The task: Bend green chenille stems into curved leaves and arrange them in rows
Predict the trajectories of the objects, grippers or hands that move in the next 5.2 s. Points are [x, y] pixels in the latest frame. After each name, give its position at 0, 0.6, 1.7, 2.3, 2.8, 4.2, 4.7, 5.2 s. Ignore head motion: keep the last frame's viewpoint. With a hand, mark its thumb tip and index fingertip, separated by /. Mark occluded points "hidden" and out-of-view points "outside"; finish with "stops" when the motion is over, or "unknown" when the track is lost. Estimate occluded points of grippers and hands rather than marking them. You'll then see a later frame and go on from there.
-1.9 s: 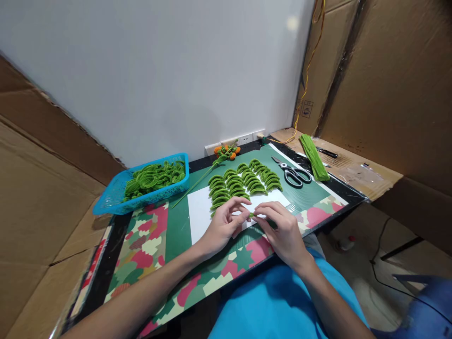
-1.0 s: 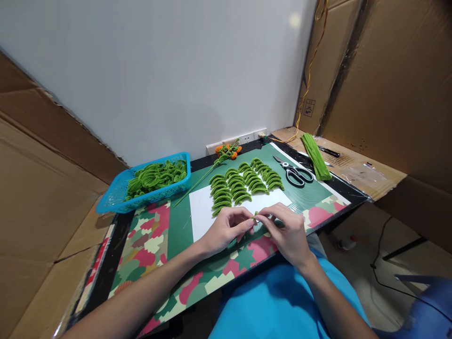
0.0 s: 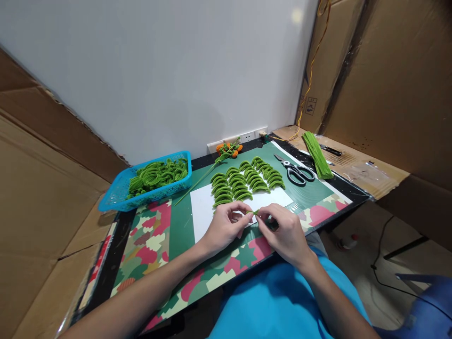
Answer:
short green chenille piece: [256, 213] [254, 214] hidden [259, 224] [258, 223] [267, 231] [267, 220] [269, 225]
left hand: [257, 213]/[252, 216] [255, 213]/[251, 217] [253, 238]/[259, 237] [252, 226]/[256, 230] [249, 224]/[256, 224] [258, 230]/[264, 233] [260, 222]/[264, 224] [275, 230]/[265, 232]
right hand: [259, 216]/[258, 220] [262, 215]/[256, 216] [260, 221]/[263, 236] [265, 231]/[258, 234] [261, 228]/[256, 224] [271, 229]/[270, 247] [272, 220]/[271, 236] [274, 227]/[267, 234]

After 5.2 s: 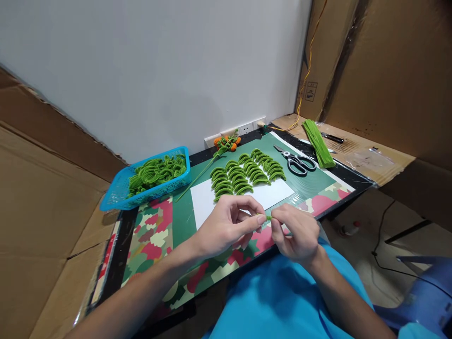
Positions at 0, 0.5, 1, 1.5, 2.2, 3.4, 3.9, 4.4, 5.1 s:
short green chenille piece: [268, 218] [272, 219] [268, 211] [264, 205] [261, 220] [264, 223] [266, 214] [262, 223] [265, 211]
left hand: [275, 222]/[265, 224] [268, 224]/[270, 224] [273, 212]/[267, 217] [268, 205]/[261, 210] [266, 211]/[260, 217] [264, 216]/[261, 225] [266, 209]/[264, 217] [264, 214]/[260, 227] [264, 205]/[263, 218]
right hand: [274, 219]/[268, 227] [275, 218]/[272, 234] [271, 207]/[270, 226] [267, 204]/[265, 208] [261, 218]/[263, 228] [268, 218]/[265, 224] [271, 209]/[268, 215] [265, 217]/[261, 224] [275, 210]/[269, 207]

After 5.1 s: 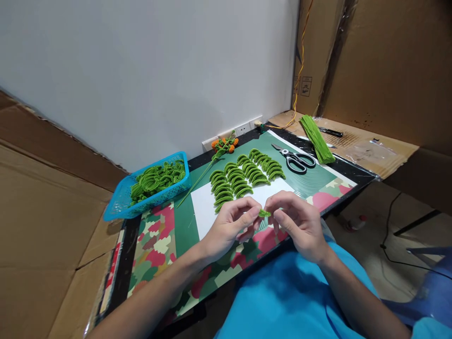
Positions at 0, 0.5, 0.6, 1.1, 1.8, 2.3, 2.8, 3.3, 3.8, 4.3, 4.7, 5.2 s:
short green chenille piece: [264, 214] [263, 210] [264, 210] [265, 206] [262, 206] [264, 204] [258, 199] [283, 184] [277, 183] stops
left hand: [262, 208]/[263, 221] [263, 204]/[261, 223] [263, 204]/[261, 222] [260, 200]/[264, 211] [263, 204]/[259, 210] [265, 207]/[261, 211] [259, 200]/[260, 203] [263, 205]/[265, 211] [264, 208]/[266, 215] [265, 209]/[267, 216] [263, 209]/[263, 219] [264, 211]/[265, 219]
right hand: [274, 212]/[268, 210] [268, 210]/[266, 216] [269, 211]/[268, 222] [269, 209]/[275, 225] [264, 209]/[258, 211] [268, 203]/[262, 201] [262, 203]/[257, 198] [286, 182]/[287, 186] [282, 183]/[279, 182] [283, 183]/[285, 187] [287, 186]/[284, 177] [289, 187]/[287, 189]

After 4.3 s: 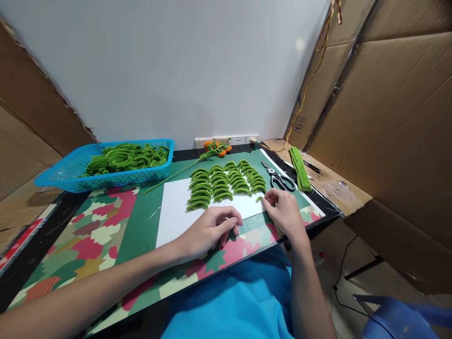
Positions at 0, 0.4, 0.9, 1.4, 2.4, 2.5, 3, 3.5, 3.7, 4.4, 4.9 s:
right hand: [264, 200]/[265, 204] [268, 202]/[267, 194] [269, 204]/[267, 206] [269, 206]/[268, 209] [268, 202]/[267, 209] [268, 202]/[268, 209] [270, 202]/[269, 211] [270, 202]/[270, 211] [270, 203]/[271, 212] [292, 195]/[297, 215] [302, 182]/[304, 180]

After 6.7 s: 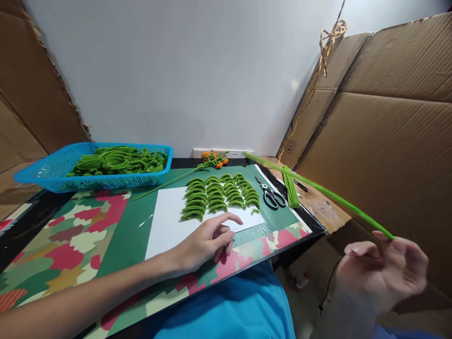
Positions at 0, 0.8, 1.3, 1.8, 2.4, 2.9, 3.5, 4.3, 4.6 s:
long green chenille stem: [321, 189] [268, 228] [272, 213] [265, 220] [269, 224] [286, 242] [287, 255] [288, 244] [289, 235]
left hand: [239, 232]/[241, 226] [238, 255]/[244, 211] [230, 227]/[233, 195] [227, 210]/[234, 197] [231, 213]/[240, 203] [243, 233]/[244, 247] [247, 248]/[245, 255] [247, 245]/[238, 258] [244, 242]/[238, 231]
right hand: [382, 238]/[385, 241] [336, 225]/[337, 226] [328, 225]/[330, 225] [324, 224]/[325, 223] [326, 223]/[328, 223] [332, 228]/[335, 227] [340, 227]/[340, 227] [342, 232]/[342, 228] [351, 239]/[359, 237]

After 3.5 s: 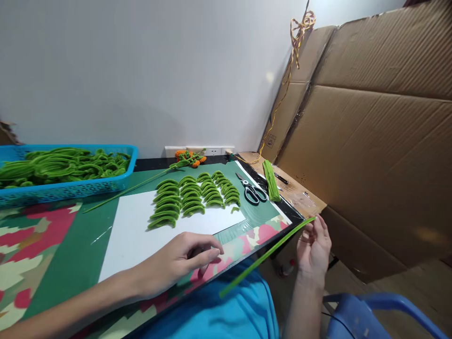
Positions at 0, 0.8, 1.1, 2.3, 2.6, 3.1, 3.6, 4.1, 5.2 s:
long green chenille stem: [270, 252] [268, 243] [270, 233] [260, 225] [255, 246] [255, 229] [254, 230] [241, 250] [158, 336]
left hand: [224, 254]/[224, 261] [224, 251]/[215, 267] [220, 248]/[215, 237] [218, 241]/[200, 263] [219, 245]/[201, 264] [221, 245]/[204, 262] [213, 230]/[196, 249] [211, 227]/[208, 236] [209, 246]/[212, 268]
right hand: [317, 218]/[318, 218] [319, 223]/[319, 219] [326, 230]/[333, 227] [315, 224]/[324, 210] [303, 219]/[313, 202] [253, 223]/[252, 206] [242, 233]/[241, 231] [225, 252]/[245, 263] outside/[186, 338]

